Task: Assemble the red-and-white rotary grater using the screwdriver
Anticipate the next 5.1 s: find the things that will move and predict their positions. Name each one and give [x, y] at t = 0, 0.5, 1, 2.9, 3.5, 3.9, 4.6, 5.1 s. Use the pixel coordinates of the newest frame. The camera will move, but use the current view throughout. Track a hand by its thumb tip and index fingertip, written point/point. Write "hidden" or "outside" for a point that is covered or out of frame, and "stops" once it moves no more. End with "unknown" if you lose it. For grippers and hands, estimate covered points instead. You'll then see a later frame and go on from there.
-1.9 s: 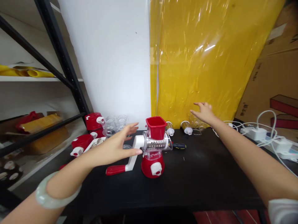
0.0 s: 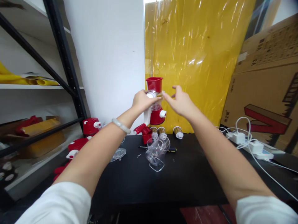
red-and-white rotary grater: [155, 101] [193, 105] [195, 122] hidden [185, 122] stops
small clear plastic mount: [119, 152] [119, 152] [119, 152] [119, 152] [122, 153] [142, 124] [151, 135] [153, 137]
left hand: [161, 99]/[150, 95] [198, 109]/[195, 103] [181, 124]/[178, 113] [130, 155]/[128, 143] [125, 157]/[122, 147] [144, 129]/[148, 112] [149, 142]/[157, 118] [149, 143]/[159, 120]
right hand: [160, 96]/[170, 90] [182, 96]/[197, 91] [190, 116]/[194, 111] unknown

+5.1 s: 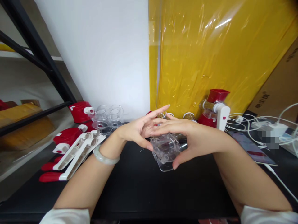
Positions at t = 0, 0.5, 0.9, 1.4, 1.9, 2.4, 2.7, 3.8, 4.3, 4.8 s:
clear plastic grater housing: [169, 151] [169, 151] [169, 151] [167, 153] [166, 146] [164, 146] [161, 142] [143, 141] [150, 144] [156, 144]
small clear plastic mount: [165, 146] [165, 144] [163, 144] [163, 144] [162, 131] [162, 130] [159, 128] [137, 134] [151, 134] [156, 134]
small metal screw: hidden hidden hidden hidden hidden hidden hidden [165, 145] [174, 129] [161, 129]
left hand: [157, 153]/[172, 108] [153, 125]/[160, 113] [156, 132]/[164, 120] [153, 154]/[165, 126] [166, 143]/[165, 120] [162, 149]/[163, 121] [164, 144]/[160, 124] [133, 150]/[139, 128] [147, 151]/[155, 129] [152, 151]/[157, 130]
right hand: [173, 169]/[147, 137] [171, 156]/[156, 133] [169, 160]/[154, 136] [171, 162]/[153, 148] [168, 134]/[157, 123] [169, 130]/[157, 123] [168, 126]/[159, 111] [168, 150]/[167, 152] [175, 131]/[175, 133] [162, 129]/[157, 126]

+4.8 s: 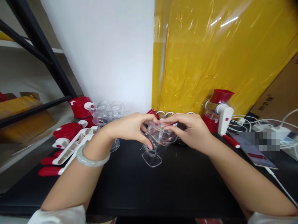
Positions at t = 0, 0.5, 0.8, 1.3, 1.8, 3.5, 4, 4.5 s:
clear plastic grater housing: [157, 142] [157, 145] [157, 144] [157, 143] [161, 131] [166, 145] [153, 143] [149, 147]
small clear plastic mount: [159, 132] [159, 135] [158, 134] [158, 132] [159, 122] [166, 137] [156, 129] [155, 133]
black-and-yellow screwdriver: [178, 141] [178, 141] [178, 141] [178, 141] [178, 141] [253, 102] [223, 102] [213, 103]
small metal screw: [164, 128] [157, 127] [158, 127] [158, 126] hidden hidden hidden hidden
left hand: [153, 150]/[159, 128] [155, 153]/[159, 131] [155, 151]/[161, 129] [154, 149]/[159, 128] [155, 140]/[157, 119] [170, 154]/[169, 132] [161, 148]/[162, 128] [158, 150]/[160, 132]
right hand: [165, 127]/[160, 125] [170, 133]/[158, 132] [171, 133]/[158, 132] [170, 135]/[156, 129] [171, 130]/[161, 119] outside/[285, 84] [284, 76]/[243, 86] unknown

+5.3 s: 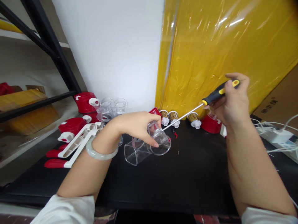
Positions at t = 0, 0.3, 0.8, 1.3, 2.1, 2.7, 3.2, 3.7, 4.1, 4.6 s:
clear plastic grater housing: [147, 145] [140, 142] [136, 141] [133, 141] [131, 137] [129, 136] [133, 136] [134, 137] [139, 128] [146, 122]
small clear plastic mount: [156, 131] [150, 129] [148, 130] [144, 129] [142, 127] [141, 127] [146, 127] [147, 128] [149, 123] [152, 120]
black-and-yellow screwdriver: [204, 103] [196, 107] [192, 112] [187, 113] [185, 112] [182, 114] [186, 111] [188, 112] [191, 109] [191, 108]
left hand: [156, 147]/[158, 131] [152, 143]/[151, 129] [149, 144]/[150, 129] [145, 143]/[147, 127] [143, 141]/[144, 125] [141, 139]/[143, 124] [146, 138]/[148, 123] [147, 139]/[149, 123] [148, 131]/[150, 116] [150, 128]/[150, 115]
right hand: [229, 80]/[228, 79] [221, 94]/[216, 93] [212, 93]/[210, 105] [213, 93]/[204, 102] [210, 96]/[200, 98] [203, 95]/[200, 106] [208, 99]/[204, 96] [207, 99]/[205, 102] [208, 90]/[213, 101] [207, 90]/[211, 101]

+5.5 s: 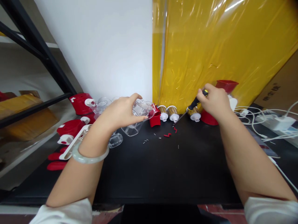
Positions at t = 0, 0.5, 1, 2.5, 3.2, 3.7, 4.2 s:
clear plastic grater housing: [139, 118] [141, 119] [175, 134] [174, 138] [174, 138] [173, 137] [162, 133]
small clear plastic mount: [141, 109] [142, 110] [167, 128] [168, 129] [168, 129] [167, 128] [162, 124]
black-and-yellow screwdriver: [190, 108] [194, 106] hidden [213, 94] [212, 94] [224, 92] [228, 91]
small metal screw: [173, 126] [174, 125] hidden [165, 114] [163, 115] [170, 113] [171, 113]
left hand: [146, 117]/[141, 100] [148, 120]/[143, 100] [168, 147]/[172, 120] [166, 119]/[165, 120] [165, 119]/[166, 121] [164, 145]/[167, 119] [164, 139]/[169, 116]
right hand: [198, 92]/[201, 95] [205, 88]/[210, 93] unknown

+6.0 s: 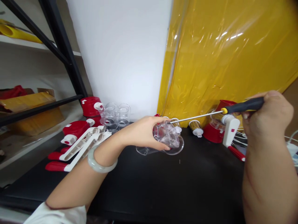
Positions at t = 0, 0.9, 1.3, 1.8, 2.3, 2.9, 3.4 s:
clear plastic grater housing: [163, 142] [158, 137] [158, 133] [155, 132] [154, 131] [156, 130] [158, 130]
small clear plastic mount: [165, 134] [162, 134] [160, 130] [159, 128] [159, 125] [160, 126] [162, 128]
black-and-yellow screwdriver: hidden [214, 112] [210, 111] [208, 109] [207, 108] [211, 108] [211, 110]
small metal screw: hidden [167, 124] [165, 122] [162, 120] [162, 115] [162, 117] [162, 119]
left hand: [170, 150]/[174, 124] [165, 149]/[166, 126] [162, 144]/[162, 124] [163, 141]/[161, 122] [165, 136]/[160, 116] [165, 138]/[161, 117] [165, 140]/[162, 118]

